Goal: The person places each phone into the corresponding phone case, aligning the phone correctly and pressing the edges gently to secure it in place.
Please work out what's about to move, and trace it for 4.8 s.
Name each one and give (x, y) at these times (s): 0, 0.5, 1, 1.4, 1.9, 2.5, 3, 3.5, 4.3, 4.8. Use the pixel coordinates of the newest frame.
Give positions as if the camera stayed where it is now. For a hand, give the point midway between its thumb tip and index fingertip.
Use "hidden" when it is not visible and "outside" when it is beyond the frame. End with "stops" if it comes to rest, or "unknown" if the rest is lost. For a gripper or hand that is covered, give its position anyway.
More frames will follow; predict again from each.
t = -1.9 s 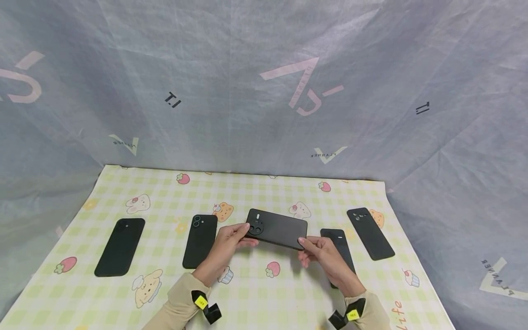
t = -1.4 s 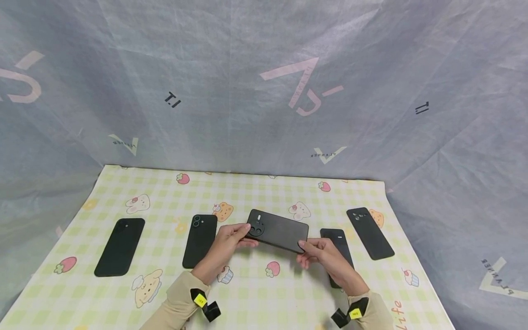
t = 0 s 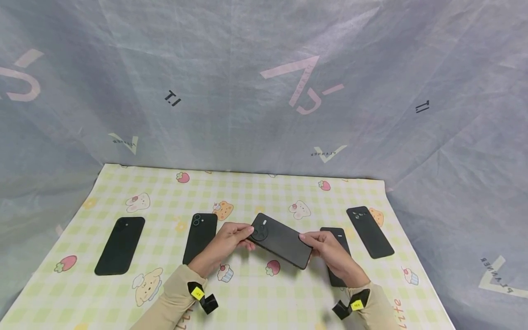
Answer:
left hand: (256, 230) (257, 229) (257, 225) (257, 225) (257, 221) (265, 227) stops
right hand: (299, 240) (298, 244) (297, 250) (297, 253) (293, 249) (290, 243) (282, 246) (280, 249) (309, 237) (337, 226)

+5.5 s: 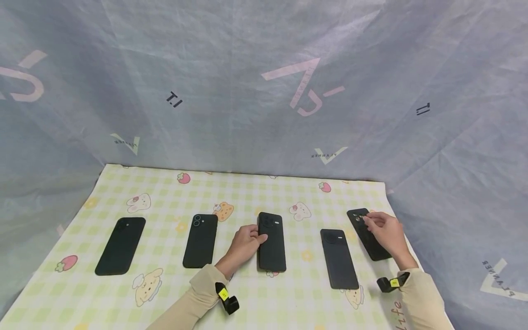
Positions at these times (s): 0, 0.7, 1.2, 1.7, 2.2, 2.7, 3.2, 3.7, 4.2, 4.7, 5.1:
left hand: (266, 231) (264, 236) (263, 237) (263, 238) (263, 237) (262, 237) (263, 236) (284, 228) (317, 231) (328, 232) (331, 237)
right hand: (367, 217) (375, 232) (374, 233) (376, 231) (381, 225) (380, 226) (378, 228) (383, 226) stops

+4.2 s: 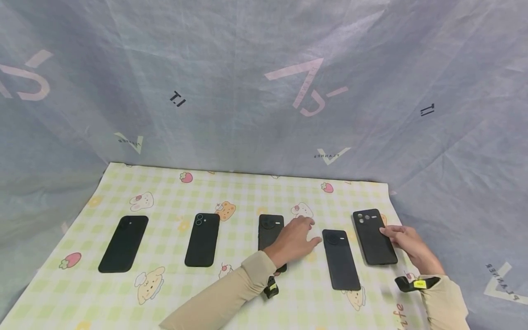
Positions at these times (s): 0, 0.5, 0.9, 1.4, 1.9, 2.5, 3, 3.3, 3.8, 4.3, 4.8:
left hand: (318, 231) (330, 232) (333, 238) (335, 246) (334, 249) (332, 250) (336, 245) (337, 244) (336, 245) (335, 248) (328, 243)

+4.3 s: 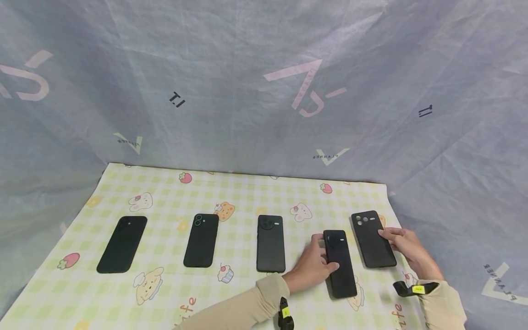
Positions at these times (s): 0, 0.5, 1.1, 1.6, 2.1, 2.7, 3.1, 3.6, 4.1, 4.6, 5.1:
dark gray phone with round camera module: (340, 264) (334, 257) (334, 253) (334, 249) (335, 249) (333, 248) (333, 247) (332, 246) hidden hidden hidden
black phone case with camera holes: (374, 239) (372, 239) (372, 240) (370, 242) (360, 244) (346, 243) (344, 245) (341, 244) stops
left hand: (333, 249) (327, 244) (325, 240) (325, 236) (327, 237) (326, 236) (326, 235) (329, 233) stops
right hand: (383, 230) (382, 231) (381, 231) (380, 232) (366, 236) (352, 236) (352, 237) stops

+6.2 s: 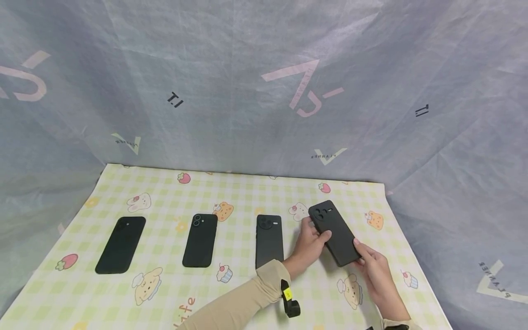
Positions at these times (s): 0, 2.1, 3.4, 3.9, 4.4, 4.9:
black phone case with camera holes: (335, 233) (346, 256) (348, 258) (346, 258) (344, 260) (344, 265)
left hand: (325, 224) (328, 235) (322, 244) (320, 242) (320, 243) (326, 244)
right hand: (354, 240) (364, 252) (364, 252) (362, 252) (360, 256) (356, 261)

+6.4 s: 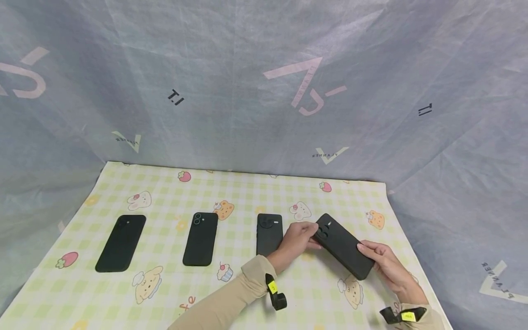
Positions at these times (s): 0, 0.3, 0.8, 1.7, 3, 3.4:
black phone case with camera holes: (343, 247) (343, 244) (344, 240) (342, 237) stops
right hand: (357, 246) (359, 244) (355, 260) stops

